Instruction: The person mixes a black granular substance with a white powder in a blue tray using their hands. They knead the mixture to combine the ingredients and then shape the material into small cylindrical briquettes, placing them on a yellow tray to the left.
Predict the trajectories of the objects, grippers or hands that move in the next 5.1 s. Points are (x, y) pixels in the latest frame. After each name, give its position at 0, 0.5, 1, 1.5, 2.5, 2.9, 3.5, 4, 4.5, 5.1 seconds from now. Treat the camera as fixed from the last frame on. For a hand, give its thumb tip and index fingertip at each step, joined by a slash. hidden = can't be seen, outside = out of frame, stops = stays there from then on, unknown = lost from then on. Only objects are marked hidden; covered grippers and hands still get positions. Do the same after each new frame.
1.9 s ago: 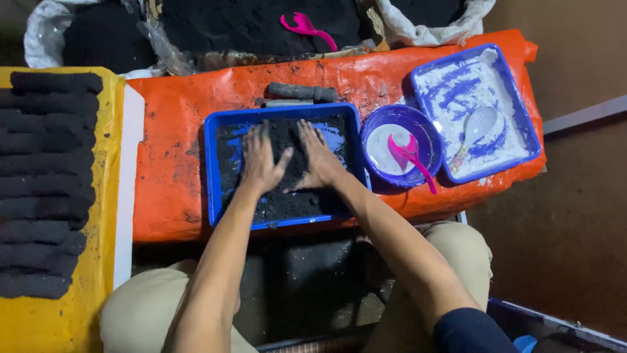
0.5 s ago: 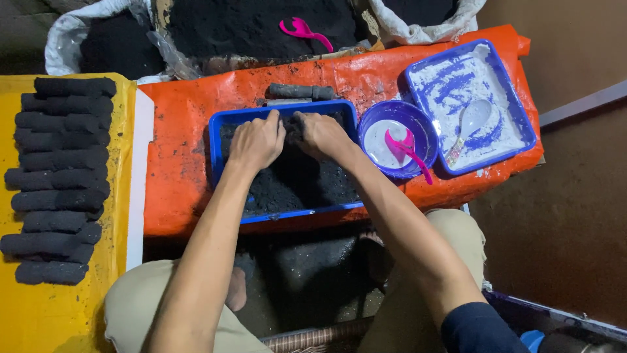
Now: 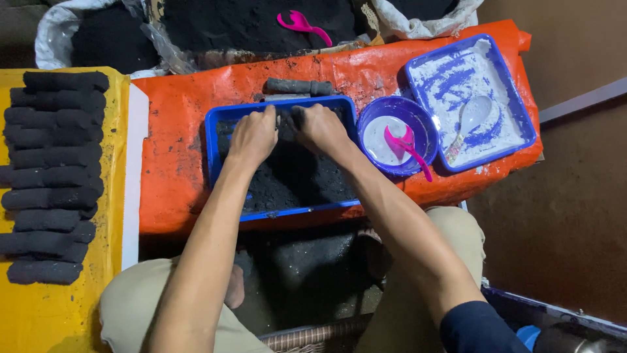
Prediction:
left hand: (271, 125)/(269, 113) (284, 120)/(267, 132) (267, 109)/(267, 106) (281, 172)/(249, 137) (275, 166)/(283, 139) (271, 144)/(267, 122) (281, 128)/(278, 125) (269, 129)/(275, 124) (273, 119)/(271, 117) (282, 127)/(275, 135)
right hand: (297, 133)/(299, 129) (297, 128)/(291, 113) (285, 126)/(282, 107) (315, 183)/(317, 129) (299, 152)/(291, 137) (304, 143)/(295, 117) (296, 130)/(298, 115) (301, 130)/(302, 118) (298, 128)/(300, 106) (300, 130)/(302, 122)

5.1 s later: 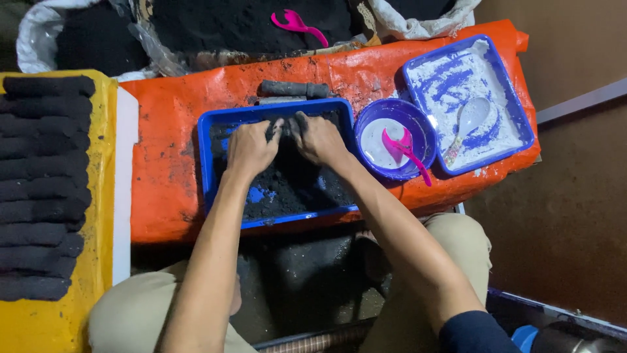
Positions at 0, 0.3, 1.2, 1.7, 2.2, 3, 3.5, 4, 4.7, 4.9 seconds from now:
left hand: (279, 133)/(271, 142) (265, 128)/(264, 114) (270, 160)/(242, 138) (288, 161)/(272, 141) (273, 140)/(265, 138) (265, 125)/(260, 136) (270, 128)/(262, 142) (263, 135)/(267, 119) (274, 130)/(263, 143) (275, 138)/(276, 138)
right hand: (296, 135)/(298, 127) (299, 137)/(295, 124) (299, 168)/(306, 131) (278, 183)/(274, 135) (296, 155)/(286, 137) (293, 140)/(290, 115) (296, 137)/(300, 131) (301, 140)/(291, 119) (296, 138)/(291, 124) (303, 143)/(304, 138)

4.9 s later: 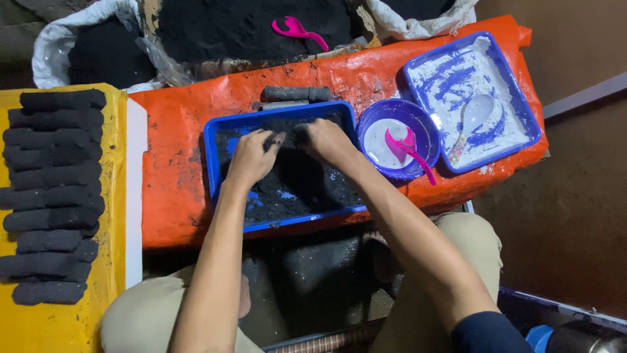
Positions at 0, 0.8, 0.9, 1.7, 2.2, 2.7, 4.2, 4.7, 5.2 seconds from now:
left hand: (278, 142)/(279, 142) (290, 150)/(280, 142) (290, 148)/(282, 150) (274, 141)/(269, 129) (274, 146)/(270, 122) (276, 132)/(269, 149) (297, 157)/(282, 144) (275, 149)/(271, 143) (267, 145)/(267, 126)
right hand: (306, 145)/(307, 140) (288, 187)/(282, 140) (287, 188)/(284, 147) (304, 148)/(296, 123) (296, 142)/(291, 125) (297, 144)/(304, 141) (284, 188)/(281, 142) (297, 160)/(292, 141) (311, 144)/(305, 127)

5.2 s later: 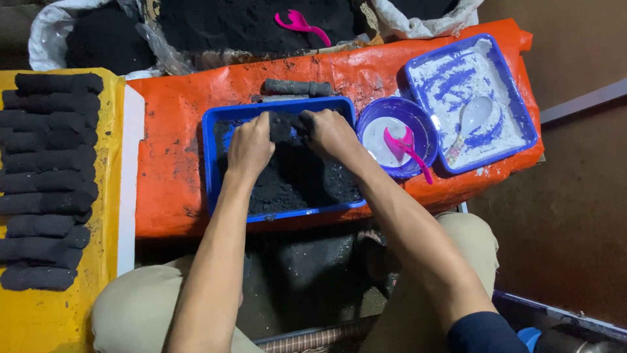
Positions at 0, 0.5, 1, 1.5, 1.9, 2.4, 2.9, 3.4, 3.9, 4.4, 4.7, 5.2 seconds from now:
black granular mixture: (285, 155) (285, 156) (285, 157) (285, 156) (284, 157) (285, 157) (286, 157) (283, 161) (282, 162) (283, 157) (283, 156) (272, 156)
left hand: (266, 138)/(267, 118) (275, 127)/(275, 137) (275, 134)/(273, 124) (274, 125)/(271, 126) (274, 124)/(274, 129) (273, 142)/(269, 123) (275, 131)/(268, 133) (284, 194)/(269, 135) (271, 160)/(273, 137) (266, 148)/(263, 125) (271, 133)/(270, 152) (262, 141)/(241, 124)
right hand: (311, 138)/(305, 122) (302, 140)/(293, 121) (298, 136)/(306, 134) (309, 135)/(300, 118) (305, 142)/(301, 129) (301, 134)/(303, 127) (302, 136)/(297, 122) (297, 191)/(295, 129) (295, 157)/(290, 137) (303, 151)/(296, 127) (295, 154)/(299, 143) (267, 179)/(253, 137)

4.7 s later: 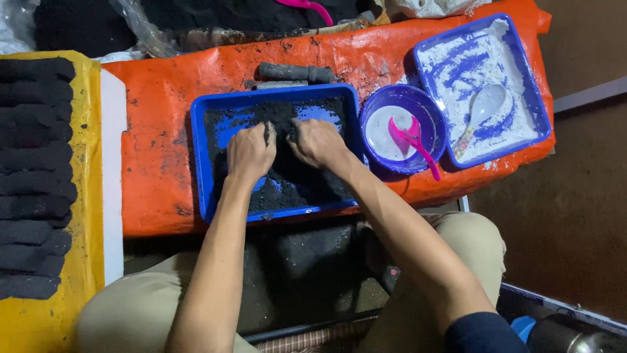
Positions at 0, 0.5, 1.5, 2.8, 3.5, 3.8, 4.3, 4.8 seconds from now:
left hand: (268, 126)/(266, 146) (257, 136)/(234, 116) (252, 146)/(257, 139) (281, 148)/(275, 141) (280, 171)/(241, 129) (295, 158)/(270, 121) (280, 140)/(274, 146) (272, 139)/(266, 125)
right hand: (294, 148)/(297, 135) (264, 175)/(247, 130) (282, 133)/(285, 135) (288, 184)/(283, 132) (298, 187)/(299, 118) (279, 180)/(275, 116) (288, 165)/(280, 141) (299, 155)/(289, 123)

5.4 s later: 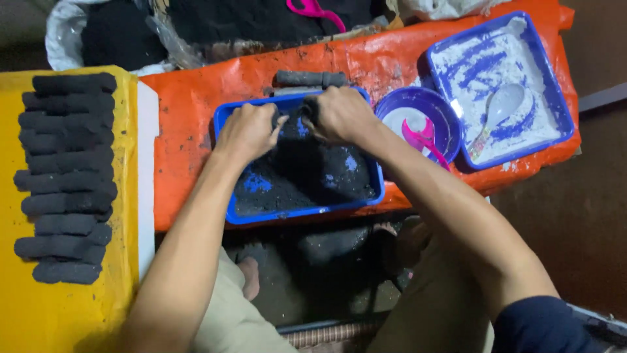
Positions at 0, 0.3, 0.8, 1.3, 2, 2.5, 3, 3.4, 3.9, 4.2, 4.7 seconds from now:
left hand: (277, 125)/(270, 123) (281, 117)/(279, 111) (274, 121)/(268, 119) (270, 123)/(280, 114) (274, 126)/(284, 99) (271, 159)/(269, 150) (297, 196)/(262, 148) (296, 173)/(286, 140) (284, 151)/(283, 130) (275, 143)/(274, 113) (280, 145)/(280, 130)
right hand: (313, 119)/(321, 117) (313, 126)/(305, 99) (314, 124)/(313, 113) (314, 111)/(305, 96) (310, 114)/(296, 93) (306, 113)/(301, 89) (326, 171)/(309, 132) (302, 183)/(292, 137) (312, 142)/(302, 132) (323, 126)/(311, 96) (322, 136)/(306, 124)

